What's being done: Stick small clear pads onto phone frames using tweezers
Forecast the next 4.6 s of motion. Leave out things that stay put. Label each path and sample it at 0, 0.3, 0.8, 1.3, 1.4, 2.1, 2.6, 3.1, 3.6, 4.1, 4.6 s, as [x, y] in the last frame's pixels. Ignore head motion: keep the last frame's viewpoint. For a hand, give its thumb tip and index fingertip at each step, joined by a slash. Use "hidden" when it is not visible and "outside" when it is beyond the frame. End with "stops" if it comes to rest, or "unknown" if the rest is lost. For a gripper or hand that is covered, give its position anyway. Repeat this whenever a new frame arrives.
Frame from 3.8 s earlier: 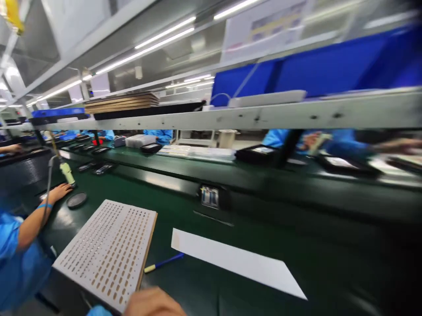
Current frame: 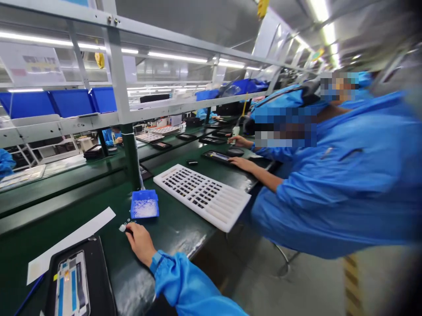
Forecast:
black tray with phone frame: hidden hidden [88, 286] [90, 285] [88, 286] [87, 284] [88, 302] stops
blue pen tool with yellow tip: [34, 288] [34, 288] [34, 288] [34, 288] [34, 288] [33, 303] outside outside outside [35, 269] [43, 279]
black tweezers with white wrap: [125, 228] [126, 234] [121, 237] [116, 240] [107, 240] [95, 262] [85, 249] [86, 246] [83, 246] [86, 245] [87, 249]

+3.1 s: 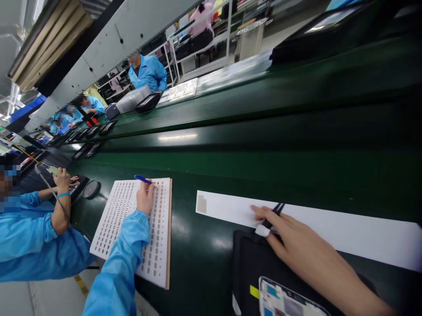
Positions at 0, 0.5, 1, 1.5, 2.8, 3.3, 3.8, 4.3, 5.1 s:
blue pen tool with yellow tip: [146, 181] [137, 182] [227, 240] [238, 262] [229, 228] [266, 268] [282, 281] [301, 292] [233, 262]
black tweezers with white wrap: [268, 224] [264, 222] [353, 291] [343, 292] hidden outside outside outside hidden
left hand: [153, 184]/[151, 182] [151, 183]/[146, 182] [255, 248]/[247, 241] [270, 267]/[266, 264] [257, 244]/[242, 235] [294, 293]/[293, 285] [299, 298]/[301, 293] [311, 301]/[304, 295] [225, 257]/[233, 260]
right hand: [269, 226]/[250, 210] [269, 228]/[249, 214] [295, 264]/[307, 264] [295, 265]/[310, 270] unknown

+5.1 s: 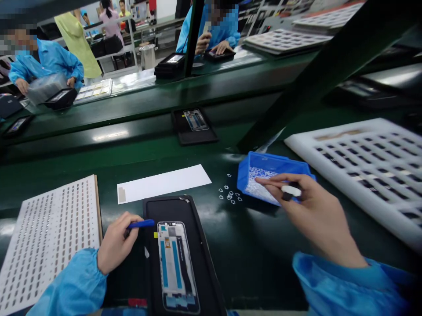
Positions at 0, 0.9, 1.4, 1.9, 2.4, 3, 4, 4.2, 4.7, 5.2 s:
blue pen tool with yellow tip: [138, 225] [129, 214] [129, 214] [129, 214] [129, 214] [137, 214] [176, 212] [176, 212] [180, 214] [181, 214]
black tweezers with white wrap: [285, 189] [142, 181] [135, 181] [137, 180] [136, 181] [204, 218] [202, 222] [202, 222] [202, 224] [202, 225]
left hand: [136, 224]/[141, 223] [121, 209]/[131, 197] [125, 208]/[133, 198] [126, 208]/[133, 198] [126, 208]/[133, 198] [138, 207]/[144, 201] [171, 217]/[169, 220] stops
right hand: [265, 189]/[269, 181] [131, 182]/[137, 186] [126, 183]/[134, 184] [127, 182]/[134, 184] [125, 181]/[134, 183] [188, 213]/[194, 228] [189, 215]/[191, 226] [189, 216]/[191, 226] [189, 217]/[192, 228] [187, 219]/[189, 228]

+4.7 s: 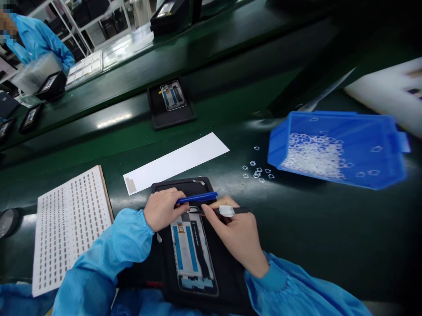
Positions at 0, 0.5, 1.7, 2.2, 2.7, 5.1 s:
black tray with phone frame: [194, 248] [194, 248] [173, 197] [119, 160] [92, 134] [82, 142]
blue pen tool with yellow tip: [194, 199] [195, 198] [155, 224] [90, 170] [105, 123] hidden
black tweezers with white wrap: [222, 211] [222, 212] hidden hidden hidden [206, 185]
left hand: [186, 205]/[183, 204] [187, 205]/[184, 205] [151, 229]/[152, 214] [105, 173]/[108, 169] [109, 129]/[107, 133] unknown

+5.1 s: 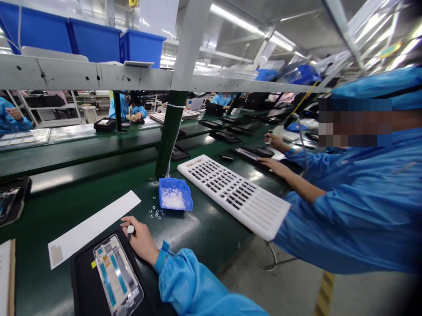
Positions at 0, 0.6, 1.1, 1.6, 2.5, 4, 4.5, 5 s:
blue pen tool with yellow tip: hidden hidden outside outside outside [75, 273] [62, 255] [69, 250]
black tweezers with white wrap: [130, 232] [130, 232] [114, 219] [105, 229] [101, 228] [120, 243] [168, 200] [155, 218]
right hand: [125, 229]/[120, 222] [125, 231]/[120, 223] [107, 225]/[103, 219] [102, 233]/[95, 226] [97, 230]/[92, 224] [107, 249]/[108, 243] [155, 201]/[159, 197] [144, 215]/[145, 212]

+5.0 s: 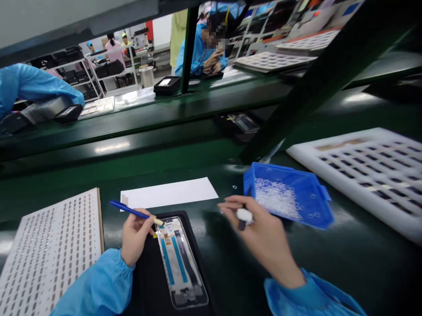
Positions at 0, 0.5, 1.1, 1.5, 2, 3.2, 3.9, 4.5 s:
blue pen tool with yellow tip: [136, 212] [134, 214] [136, 214] [146, 222] [155, 233] [170, 268] [132, 225] [132, 225]
black tweezers with white wrap: [243, 217] [187, 215] [183, 229] [186, 232] [184, 234] [177, 239] [174, 196] [140, 193]
left hand: [154, 217]/[147, 216] [153, 217]/[147, 216] [155, 219]/[149, 217] [160, 231]/[158, 228] [164, 238]/[165, 237] [157, 249]/[163, 241] [121, 219]/[130, 205] [125, 225]/[135, 210]
right hand: [225, 207]/[225, 202] [186, 220]/[174, 214] [182, 234]/[170, 223] [179, 231]/[174, 231] [184, 236]/[174, 233] [177, 233]/[169, 232] [163, 192]/[160, 194] [131, 194]/[137, 196]

